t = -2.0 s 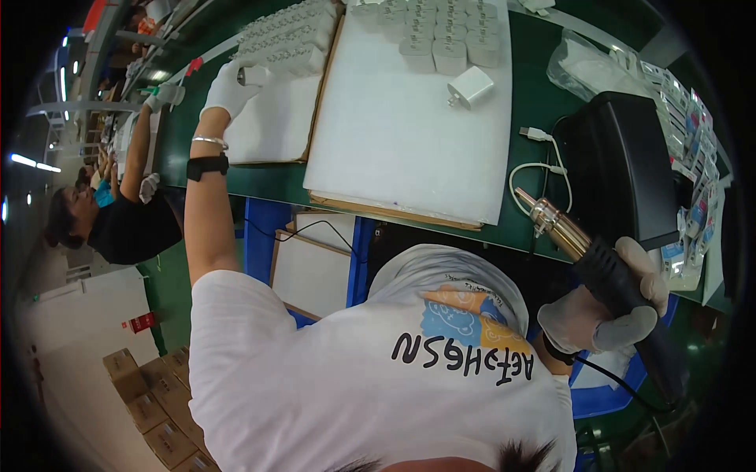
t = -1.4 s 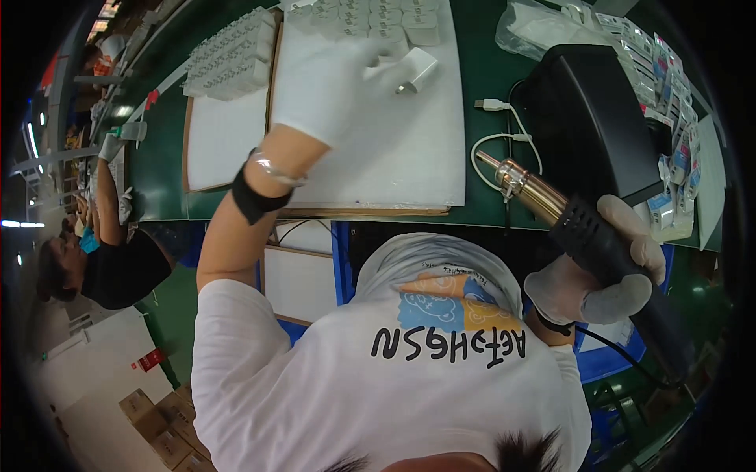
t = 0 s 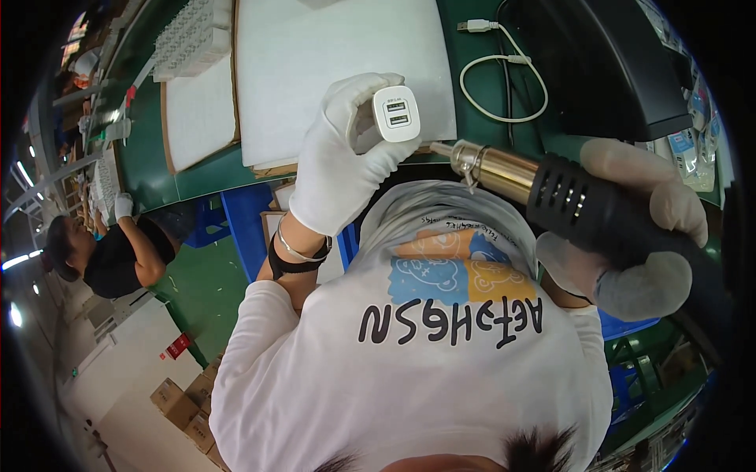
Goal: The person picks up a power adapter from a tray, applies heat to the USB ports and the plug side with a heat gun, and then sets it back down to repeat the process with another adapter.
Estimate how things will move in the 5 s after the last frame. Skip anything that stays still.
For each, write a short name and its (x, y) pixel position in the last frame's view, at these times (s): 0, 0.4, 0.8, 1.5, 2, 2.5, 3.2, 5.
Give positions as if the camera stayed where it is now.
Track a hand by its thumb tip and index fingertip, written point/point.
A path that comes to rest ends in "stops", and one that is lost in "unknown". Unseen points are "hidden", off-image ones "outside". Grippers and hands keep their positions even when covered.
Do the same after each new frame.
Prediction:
black heat gun with metal nozzle: (575, 198) (576, 175) (568, 190) (586, 175) (553, 174) (542, 166) (554, 158) (545, 187)
white USB power adapter: (396, 113) (400, 113) (397, 110) (377, 93) (391, 102) (392, 103) (388, 101) (356, 106)
left hand: (411, 147)/(393, 85) (412, 146)/(394, 85) (414, 145)/(393, 82) (327, 84)/(403, 80) (336, 91)/(404, 84) (334, 92)/(408, 85) (335, 87)/(405, 85) (389, 140)/(323, 65)
right hand: (657, 234)/(685, 222) (646, 222)/(679, 213) (652, 231)/(684, 228) (622, 187)/(668, 184) (630, 204)/(675, 210) (626, 197)/(672, 205) (638, 197)/(685, 212) (634, 192)/(684, 199)

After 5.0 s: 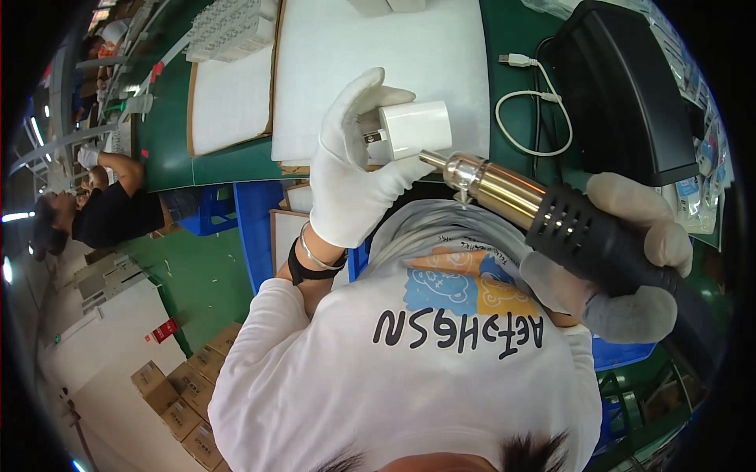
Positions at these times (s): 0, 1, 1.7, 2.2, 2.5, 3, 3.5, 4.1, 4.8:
black heat gun with metal nozzle: (573, 229) (613, 221) (613, 228) (622, 231) (636, 219) (599, 244) (596, 207) (598, 224) (597, 212)
white USB power adapter: (415, 129) (198, 56) hidden hidden hidden hidden hidden hidden hidden
white USB power adapter: hidden outside (380, 24) (412, 76) (457, 138) (464, 152) stops
left hand: (434, 164)/(382, 80) (210, 51)/(200, 33) (361, 38)/(334, 21) (409, 113)/(389, 59) (448, 169)/(429, 104) (453, 179)/(438, 115) unknown
right hand: (645, 241)/(685, 250) (659, 266)/(656, 206) (664, 272)/(648, 217) (642, 251)/(678, 253) (657, 245)/(708, 248) (652, 247)/(684, 222) (652, 237)/(693, 211) (620, 233)/(696, 208) (632, 254)/(696, 228)

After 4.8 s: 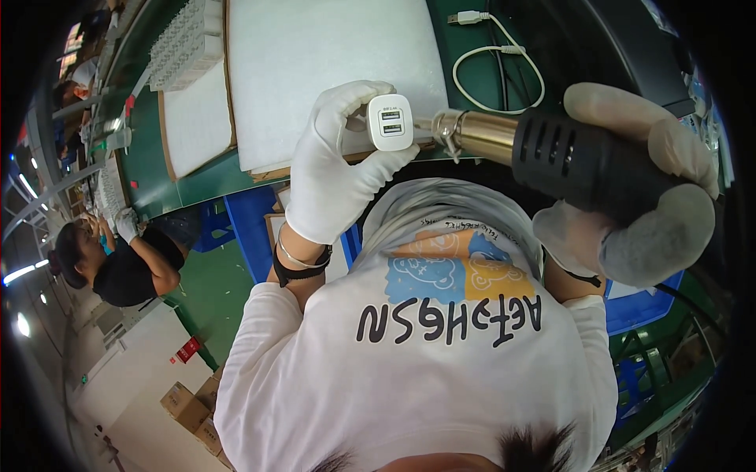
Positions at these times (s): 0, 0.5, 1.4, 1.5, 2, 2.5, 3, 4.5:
black heat gun with metal nozzle: (562, 156) (567, 143) (555, 153) (538, 156) (541, 145) (559, 164) (521, 158) (606, 167)
white USB power adapter: (390, 122) (386, 119) (382, 117) (381, 117) (375, 114) (369, 112) (360, 107) (319, 108)
right hand: (618, 202)/(696, 159) (635, 206)/(699, 163) (650, 222)/(694, 169) (650, 221)/(692, 166) (655, 207)/(681, 153) (653, 214)/(672, 152) (653, 216)/(661, 152) (665, 184)/(656, 153)

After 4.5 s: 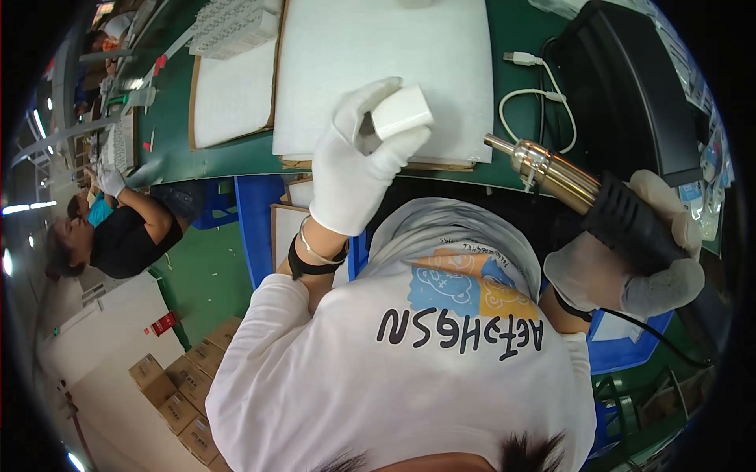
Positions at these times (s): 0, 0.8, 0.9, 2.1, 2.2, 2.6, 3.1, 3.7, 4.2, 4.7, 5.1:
black heat gun with metal nozzle: (621, 217) (612, 219) (612, 219) (609, 227) (610, 228) (629, 217) (593, 214) (586, 195) (586, 198) (587, 192) (582, 223)
white USB power adapter: (400, 113) (199, 67) (205, 61) hidden hidden hidden hidden hidden hidden hidden hidden
white USB power adapter: hidden outside outside (351, 1) (355, 4) (417, 115) (439, 137) (438, 134) (438, 135) (440, 135) (432, 130)
left hand: (423, 128)/(393, 83) (206, 70)/(193, 57) (212, 65)/(200, 51) (357, 32)/(338, 7) (359, 37)/(343, 3) (424, 152)/(406, 89) (434, 167)/(420, 107) (432, 168)/(421, 107) (430, 167)/(420, 108) (431, 167)/(418, 108) (425, 161)/(410, 106)
right hand: (666, 237)/(663, 211) (648, 240)/(664, 212) (656, 249)/(659, 204) (637, 243)/(691, 240) (636, 245)/(691, 254) (634, 223)/(690, 234) (633, 208)/(695, 214) (627, 200)/(690, 204) (619, 200)/(688, 209) (601, 193)/(673, 197) (616, 221)/(678, 240)

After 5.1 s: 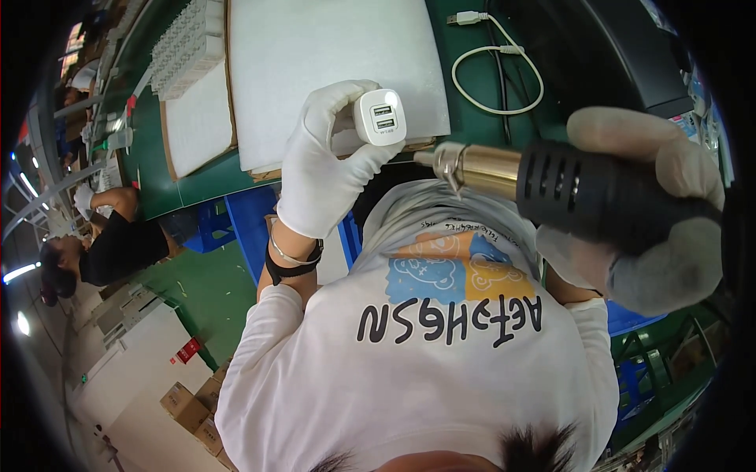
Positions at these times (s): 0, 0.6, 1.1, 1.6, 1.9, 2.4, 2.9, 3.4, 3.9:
black heat gun with metal nozzle: (572, 189) (561, 145) (560, 157) (573, 139) (559, 164) (556, 172) (551, 162) (543, 147) (537, 154)
white USB power adapter: (379, 117) (382, 115) (381, 113) (377, 113) (377, 112) (387, 111) (376, 103) stops
left hand: (396, 148)/(368, 95) (393, 145)/(367, 94) (394, 145)/(365, 91) (395, 143)/(366, 89) (395, 142)/(365, 87) (397, 143)/(370, 90) (398, 129)/(356, 82) stops
right hand: (612, 180)/(687, 196) (604, 164)/(676, 151) (586, 177)/(624, 75) (583, 165)/(640, 84) (604, 180)/(693, 179) (602, 174)/(689, 149) (626, 187)/(695, 159) (623, 172)/(687, 137) (633, 194)/(691, 153)

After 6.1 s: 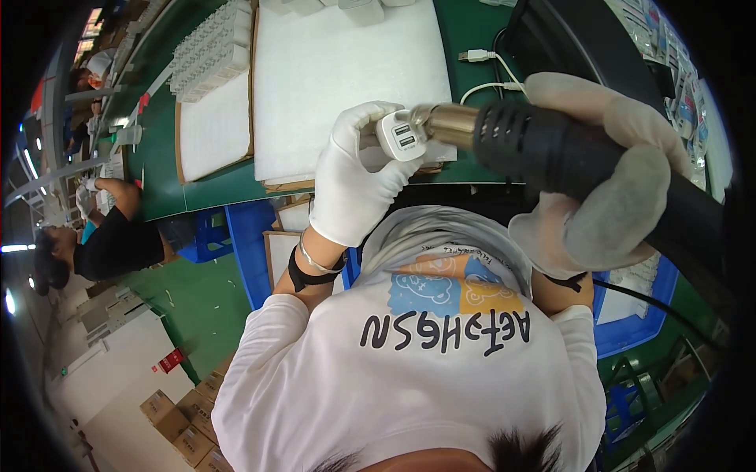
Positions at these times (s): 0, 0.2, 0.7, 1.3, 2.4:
black heat gun with metal nozzle: (527, 143) (521, 133) (628, 173) (581, 190) (651, 160)
white USB power adapter: (402, 135) (398, 136) (372, 100) (376, 104) (362, 99)
left hand: (416, 159)/(387, 114) (411, 159)/(382, 113) (323, 100)/(403, 90) (390, 128)/(350, 86) (327, 101)/(384, 78)
right hand: (622, 187)/(657, 131) (608, 157)/(637, 101) (694, 256)/(689, 166) (638, 242)/(647, 166) (703, 246)/(681, 146)

